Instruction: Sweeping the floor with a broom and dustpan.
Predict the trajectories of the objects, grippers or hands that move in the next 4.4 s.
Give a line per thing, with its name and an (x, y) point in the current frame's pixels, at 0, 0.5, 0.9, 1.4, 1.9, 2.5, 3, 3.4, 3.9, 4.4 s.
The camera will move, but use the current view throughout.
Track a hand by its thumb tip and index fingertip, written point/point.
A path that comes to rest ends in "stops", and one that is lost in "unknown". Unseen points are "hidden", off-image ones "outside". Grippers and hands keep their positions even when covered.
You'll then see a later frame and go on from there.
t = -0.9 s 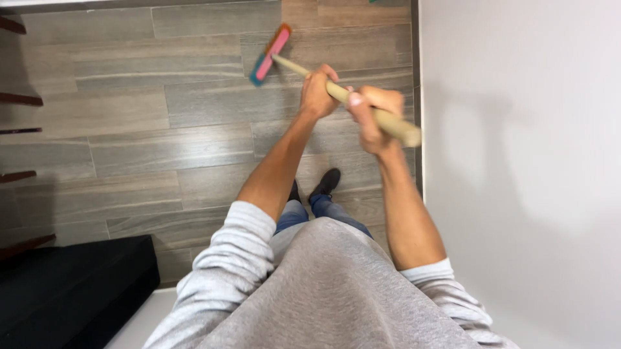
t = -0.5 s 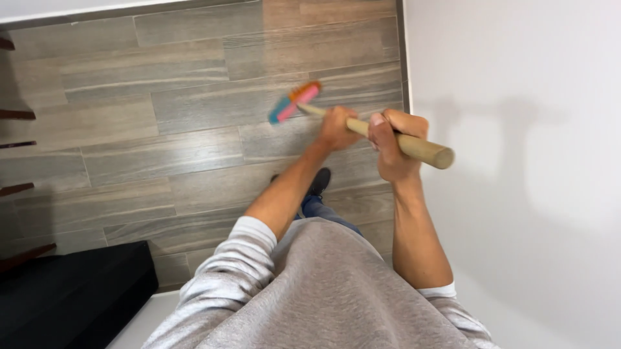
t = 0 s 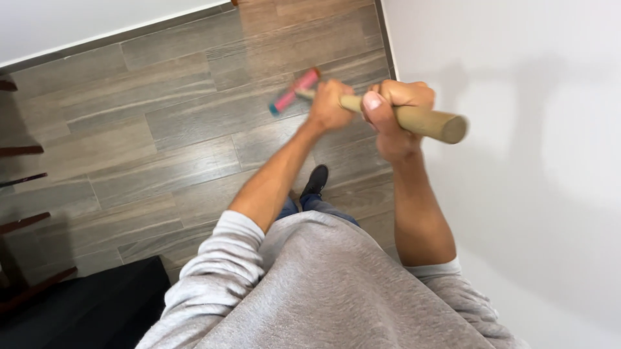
broom with wooden handle and pink, teal and orange head: (351, 103) (370, 122) (375, 105) (393, 123) (448, 109) (456, 146) (414, 166) (395, 196) (423, 215) (454, 246)
left hand: (355, 105)/(354, 112) (376, 135)/(371, 124) (377, 116)/(375, 118) (396, 128)/(387, 126) (439, 111)/(432, 113) (458, 140)/(446, 146) (419, 157)/(412, 157) (400, 191)/(392, 188) (420, 198)/(413, 199) (447, 232)/(434, 230)
right hand: (370, 94)/(390, 125) (393, 108)/(396, 138) (410, 85)/(416, 126) (422, 108)/(421, 141) (503, 114)/(514, 138) (497, 133)/(494, 163) (454, 186)/(453, 207) (418, 223)/(430, 239) (466, 259)/(478, 276) (492, 286)/(499, 298)

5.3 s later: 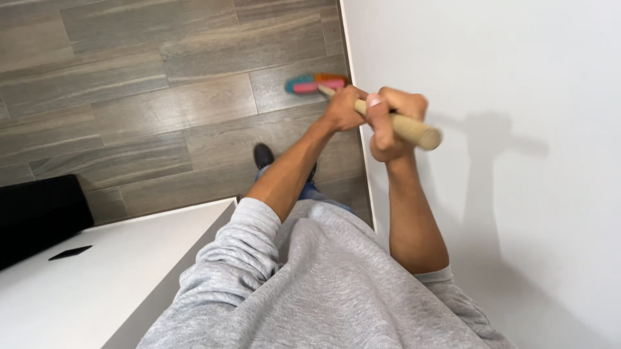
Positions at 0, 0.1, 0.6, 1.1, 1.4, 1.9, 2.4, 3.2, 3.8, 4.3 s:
broom with wooden handle and pink, teal and orange head: (361, 107) (367, 123) (317, 131) (324, 227) (339, 227) (370, 257) (350, 275) (335, 341) (296, 342) outside
left hand: (374, 118)/(367, 110) (379, 129)/(373, 129) (329, 126)/(321, 125) (343, 211)/(335, 212) (350, 202)/(342, 206) (379, 238)/(375, 239) (358, 239)/(353, 239) (344, 283)/(334, 285) (309, 293)/(297, 293) (333, 312)/(324, 312)
right hand: (371, 95)/(381, 123) (381, 100)/(391, 134) (320, 155)/(332, 170) (319, 253)/(336, 272) (349, 274)/(357, 291) (380, 297)/(387, 312) (365, 343)/outside outside outside outside

